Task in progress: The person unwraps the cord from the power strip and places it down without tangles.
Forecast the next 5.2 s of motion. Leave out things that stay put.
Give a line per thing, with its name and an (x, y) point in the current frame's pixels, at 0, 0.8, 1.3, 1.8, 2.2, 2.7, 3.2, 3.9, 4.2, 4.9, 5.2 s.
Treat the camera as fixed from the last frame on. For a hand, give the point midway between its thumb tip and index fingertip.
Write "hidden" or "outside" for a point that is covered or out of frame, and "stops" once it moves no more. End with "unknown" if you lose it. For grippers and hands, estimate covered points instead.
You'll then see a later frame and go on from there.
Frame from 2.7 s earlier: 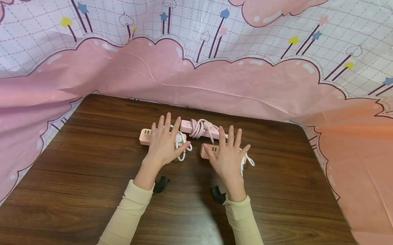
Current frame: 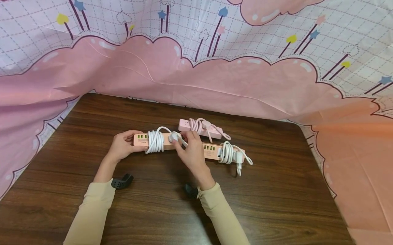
peach power strip with white cord: (158, 141) (166, 134) (182, 135) (198, 135) (203, 135) (206, 136) stops
left hand: (149, 141) (154, 135) (171, 134) (184, 133) (190, 132) (194, 134) (195, 134) unknown
right hand: (181, 137) (192, 130) (202, 128) (215, 134) (224, 137) (227, 139) (228, 141) (230, 142) (227, 141) stops

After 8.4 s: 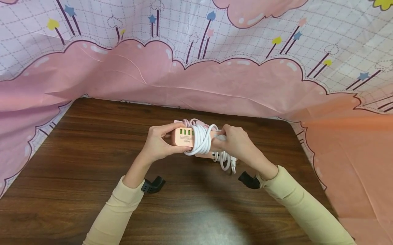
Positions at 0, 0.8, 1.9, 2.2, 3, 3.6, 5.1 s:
peach power strip with white cord: (200, 139) (201, 138) (202, 138) (203, 137) (196, 131) (184, 125) (195, 141)
left hand: (189, 138) (191, 137) (193, 137) (194, 137) (184, 131) (169, 123) (178, 132)
right hand: (221, 139) (225, 139) (220, 138) (220, 137) (227, 136) (228, 169) (229, 134)

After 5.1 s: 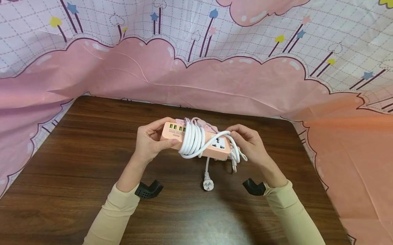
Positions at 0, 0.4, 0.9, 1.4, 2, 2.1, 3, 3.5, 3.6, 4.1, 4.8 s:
peach power strip with white cord: (196, 140) (185, 127) (186, 131) (182, 126) (172, 113) (173, 112) (175, 114) (176, 116) (176, 116) (178, 119) (173, 115)
left hand: (180, 131) (170, 121) (169, 123) (167, 119) (154, 107) (154, 106) (156, 108) (157, 110) (157, 110) (159, 112) (154, 109)
right hand: (231, 133) (229, 160) (242, 140) (260, 178) (246, 198) (245, 199) (235, 188) (205, 149) (206, 148) (224, 129) (231, 151)

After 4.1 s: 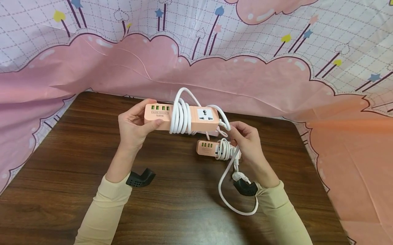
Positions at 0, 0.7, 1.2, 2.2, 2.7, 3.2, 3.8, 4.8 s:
peach power strip with white cord: (182, 118) (177, 114) (174, 119) (155, 104) (153, 103) (153, 104) (150, 102) (156, 105)
left hand: (163, 111) (158, 107) (155, 111) (135, 98) (134, 97) (133, 98) (130, 97) (136, 99)
right hand: (227, 129) (234, 151) (262, 117) (278, 192) (264, 201) (268, 215) (287, 227) (286, 211)

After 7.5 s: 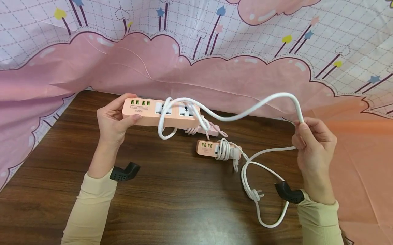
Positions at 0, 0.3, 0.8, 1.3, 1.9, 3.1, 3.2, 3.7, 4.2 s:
peach power strip with white cord: (161, 113) (148, 103) (135, 97) (137, 99) (149, 105) (158, 114) (158, 115) (148, 103) (125, 107)
left hand: (143, 105) (128, 96) (114, 92) (116, 92) (129, 98) (138, 105) (139, 106) (128, 98) (105, 99)
right hand: (297, 123) (295, 155) (287, 184) (288, 194) (281, 195) (237, 134) (246, 132) (235, 174) (260, 138)

